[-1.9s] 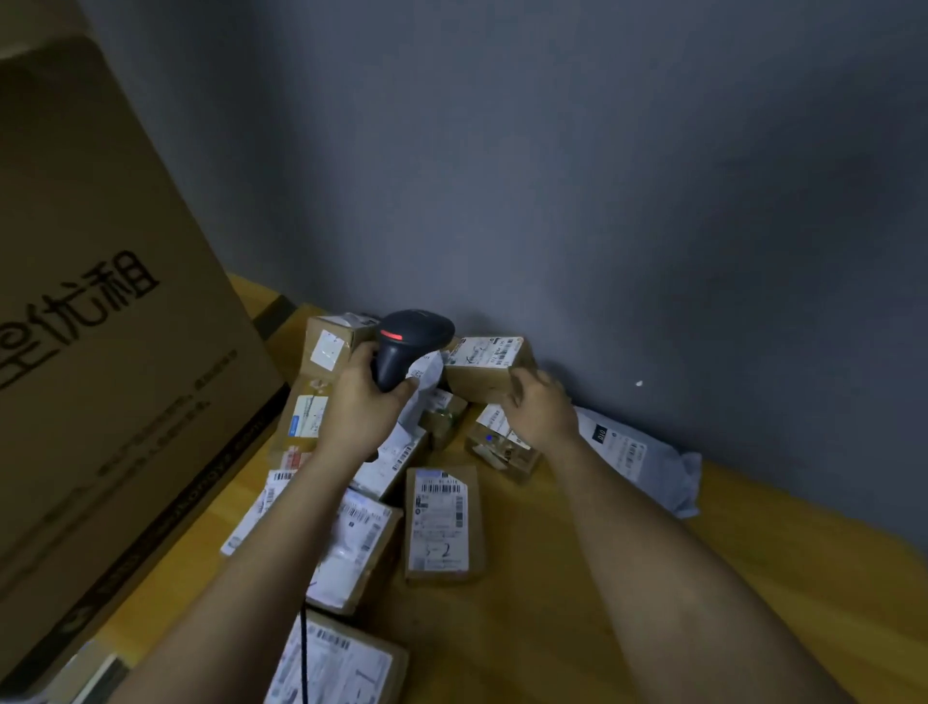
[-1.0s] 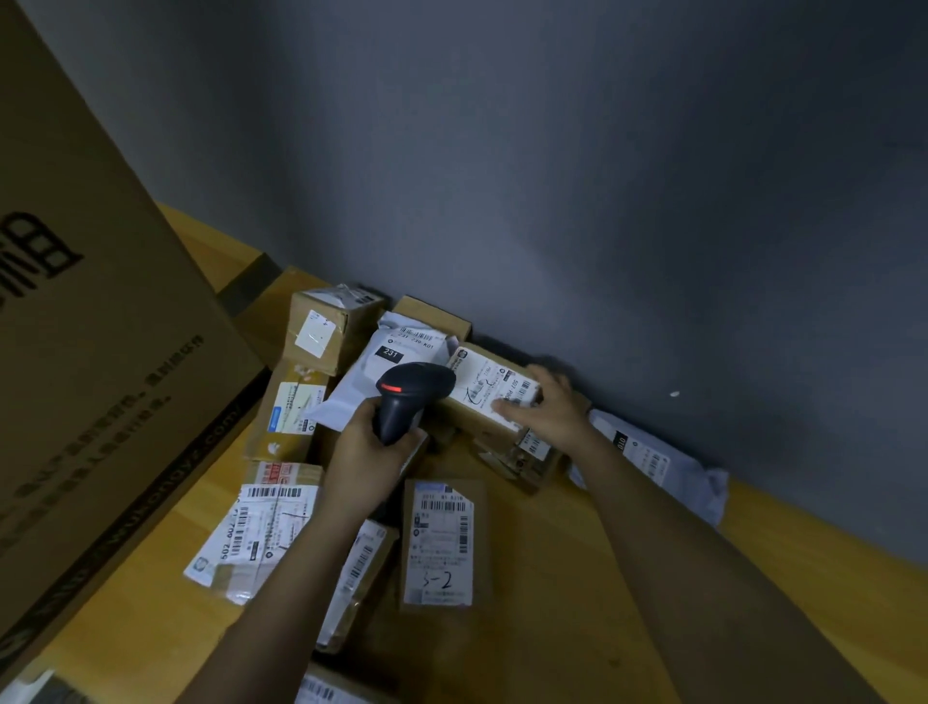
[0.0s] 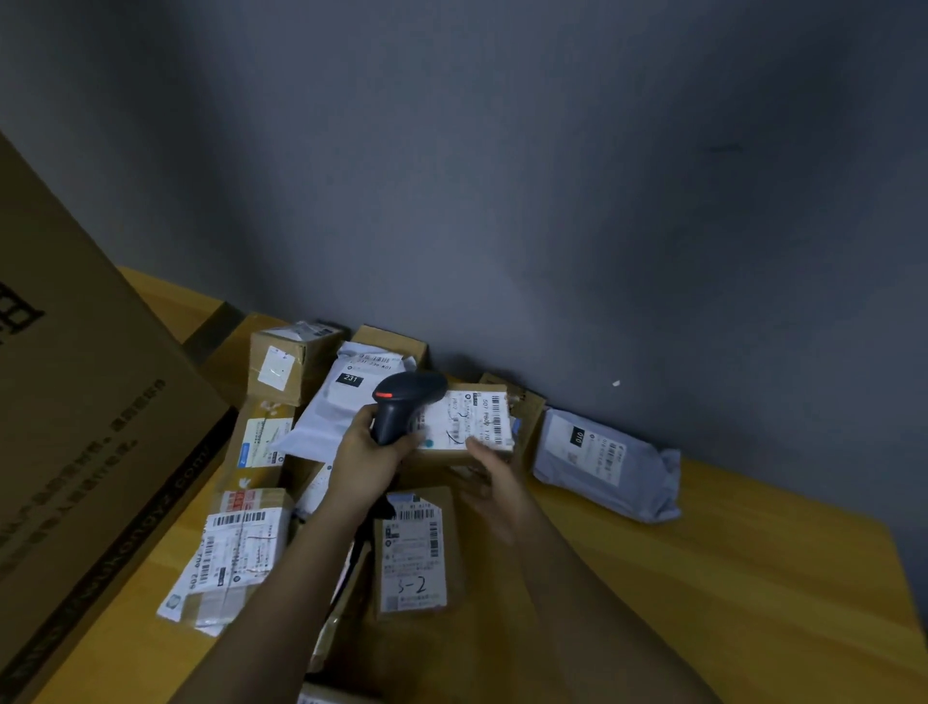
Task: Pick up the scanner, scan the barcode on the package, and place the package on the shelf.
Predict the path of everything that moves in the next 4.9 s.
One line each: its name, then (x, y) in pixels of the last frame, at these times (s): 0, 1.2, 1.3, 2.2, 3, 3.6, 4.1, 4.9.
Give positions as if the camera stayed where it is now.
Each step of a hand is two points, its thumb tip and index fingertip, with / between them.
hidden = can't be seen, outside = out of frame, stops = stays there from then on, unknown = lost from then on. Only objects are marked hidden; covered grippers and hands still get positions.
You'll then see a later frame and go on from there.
black barcode scanner: (405, 396) (686, 374) (678, 380) outside hidden hidden hidden hidden
small cardboard box with blue-dot label: (464, 422) (711, 397) (709, 398) outside hidden hidden hidden hidden
left hand: (427, 434)/(399, 407) (671, 436)/(662, 377) (667, 442)/(655, 382) outside unknown
right hand: (456, 447)/(471, 433) (720, 414)/(795, 367) (712, 417)/(787, 369) outside unknown

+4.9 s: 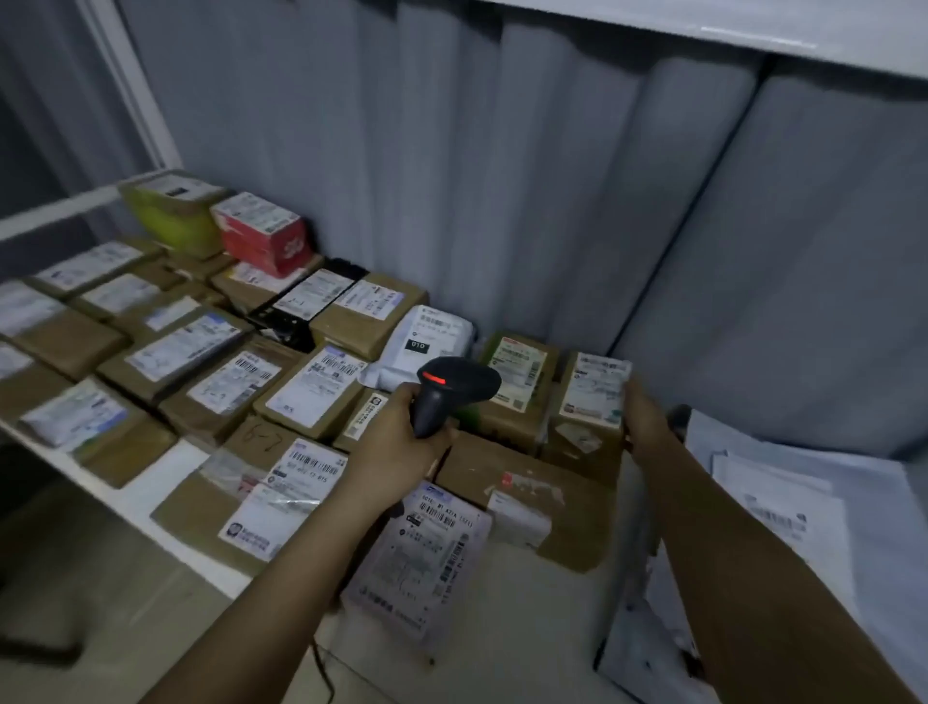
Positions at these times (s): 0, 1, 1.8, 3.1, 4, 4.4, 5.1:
black barcode scanner: (451, 386) outside hidden hidden hidden hidden hidden
left hand: (453, 426)/(440, 407) outside unknown
right hand: (627, 379)/(607, 392) outside outside unknown

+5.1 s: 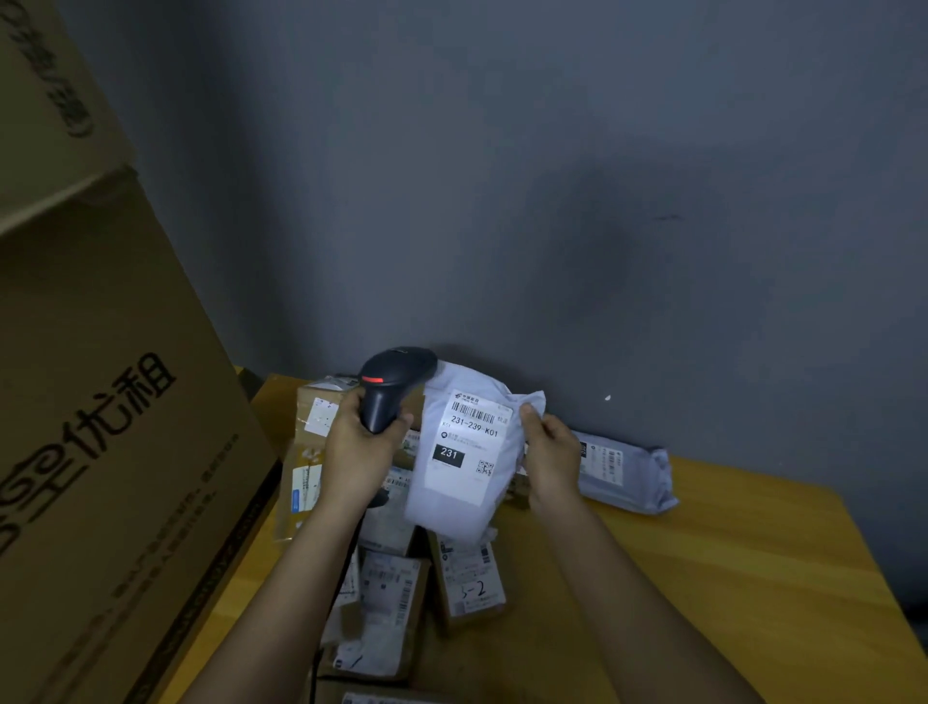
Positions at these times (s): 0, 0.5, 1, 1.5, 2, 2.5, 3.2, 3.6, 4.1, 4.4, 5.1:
black barcode scanner: (393, 376) (444, 396) (455, 411) (454, 409) (451, 415) (530, 472) outside hidden hidden hidden hidden
gray mailer bag marked 231: (468, 450) (506, 432) (507, 431) (510, 433) (514, 442) (570, 537) outside hidden hidden hidden hidden
left hand: (411, 415)/(392, 402) (443, 437)/(430, 401) (451, 449)/(442, 420) (453, 445)/(443, 417) (456, 461)/(444, 425) (524, 524)/(519, 496) outside unknown
right hand: (524, 408)/(515, 423) (550, 387)/(544, 405) (552, 391)/(544, 403) (554, 392)/(548, 405) (551, 397)/(547, 412) (616, 479)/(607, 495) outside unknown

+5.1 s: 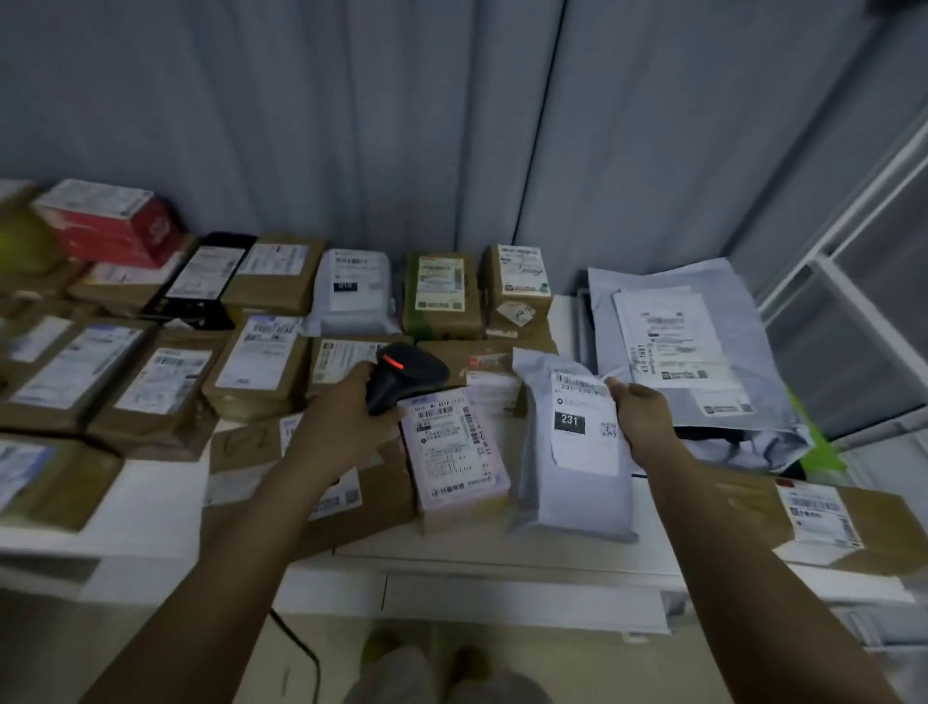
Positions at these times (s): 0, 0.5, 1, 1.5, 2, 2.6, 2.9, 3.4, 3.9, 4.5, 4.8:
black barcode scanner: (403, 373) (366, 397) (262, 447) (242, 457) (237, 458) (237, 455) (229, 453) outside hidden hidden hidden
gray mailer bag marked 231: (576, 443) (544, 477) (545, 480) (545, 480) (534, 478) (486, 475) (486, 481) (486, 481) hidden hidden hidden
pink box with white label: (454, 454) (454, 454) (439, 439) (404, 462) (401, 461) (401, 461) (401, 461) (401, 461) hidden hidden hidden
wide cardboard box marked 6-2: (304, 482) (304, 482) (319, 476) (264, 468) (255, 471) (255, 471) (255, 471) (255, 471) hidden hidden hidden
left hand: (401, 405)/(387, 383) (367, 436)/(348, 406) (273, 500)/(236, 445) (223, 508)/(216, 451) (218, 511)/(210, 457) (220, 514)/(210, 458) (219, 509)/(207, 457) outside unknown
right hand: (611, 381)/(601, 404) (514, 438)/(534, 405) (383, 498)/(419, 427) (311, 545)/(371, 436) (465, 479)/(504, 453) (411, 488)/(462, 445) (365, 487)/(396, 448) outside unknown

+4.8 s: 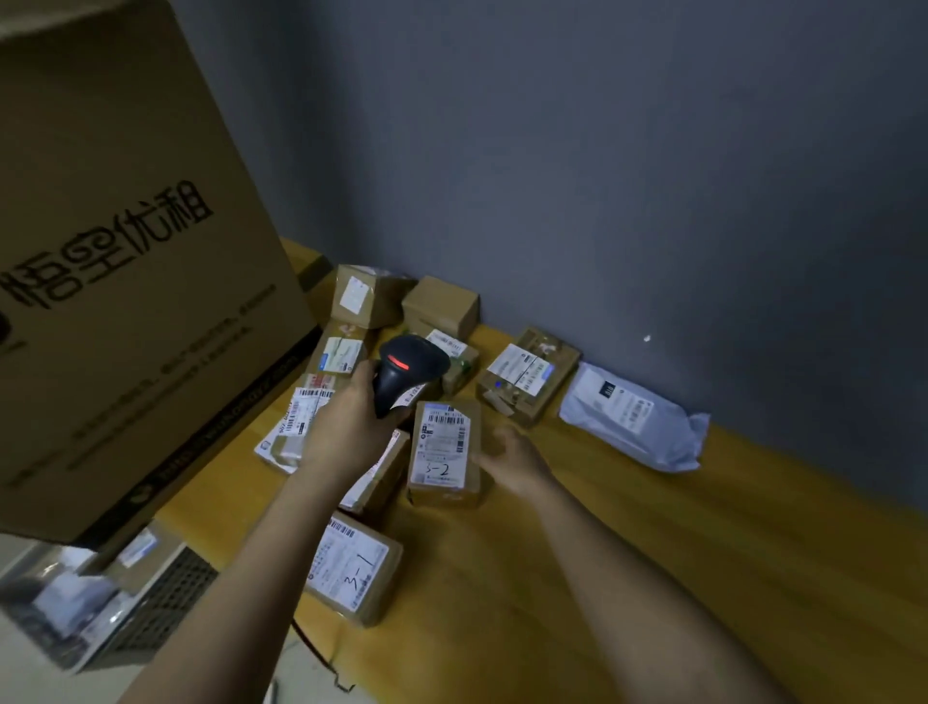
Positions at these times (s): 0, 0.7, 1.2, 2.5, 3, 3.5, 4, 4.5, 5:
black barcode scanner: (407, 366) (439, 428) (461, 374) outside outside outside outside hidden hidden
cardboard box marked 3-2: (445, 451) (461, 473) (527, 411) outside outside outside outside hidden hidden
left hand: (405, 406)/(385, 374) (436, 459)/(422, 433) (460, 416)/(451, 387) outside outside outside outside unknown
right hand: (466, 450)/(491, 431) (467, 475)/(475, 466) (527, 437)/(571, 423) outside outside outside outside unknown

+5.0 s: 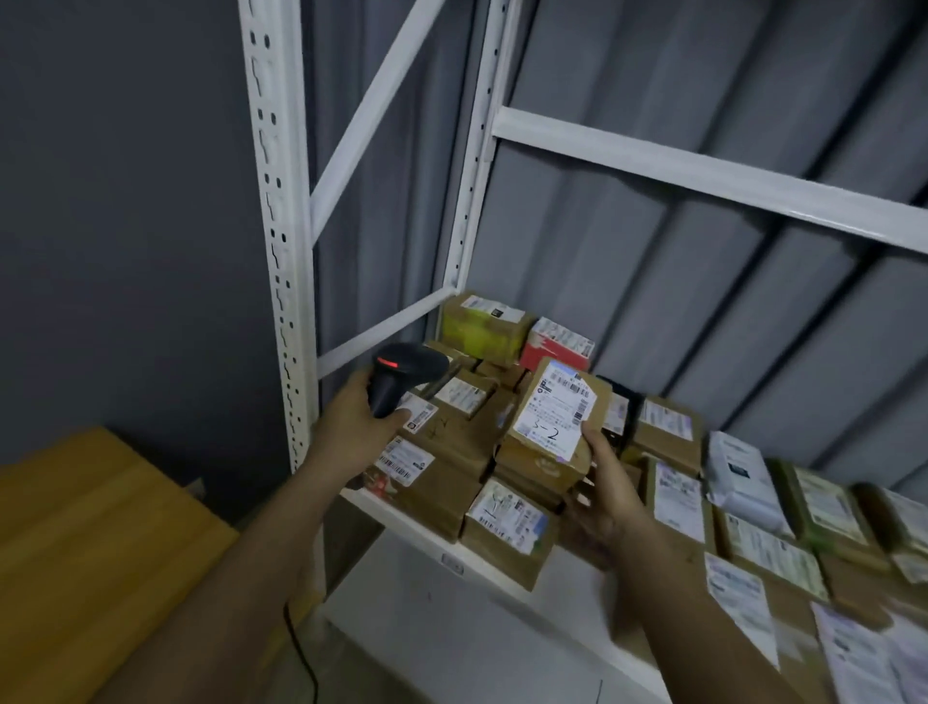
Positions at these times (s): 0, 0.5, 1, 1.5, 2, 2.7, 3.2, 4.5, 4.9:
black barcode scanner: (405, 369) (406, 309) (420, 318) (380, 347) outside hidden outside outside outside
cardboard box marked 3-2: (557, 420) (489, 358) (488, 377) (485, 358) (485, 358) hidden hidden hidden hidden
left hand: (410, 408)/(392, 371) (414, 336)/(399, 315) (427, 344)/(413, 325) (393, 374)/(371, 355) outside unknown
right hand: (580, 427)/(562, 437) (507, 329)/(504, 340) (495, 390)/(502, 339) (449, 367)/(449, 346) (107, 579)/(90, 579) outside outside outside outside

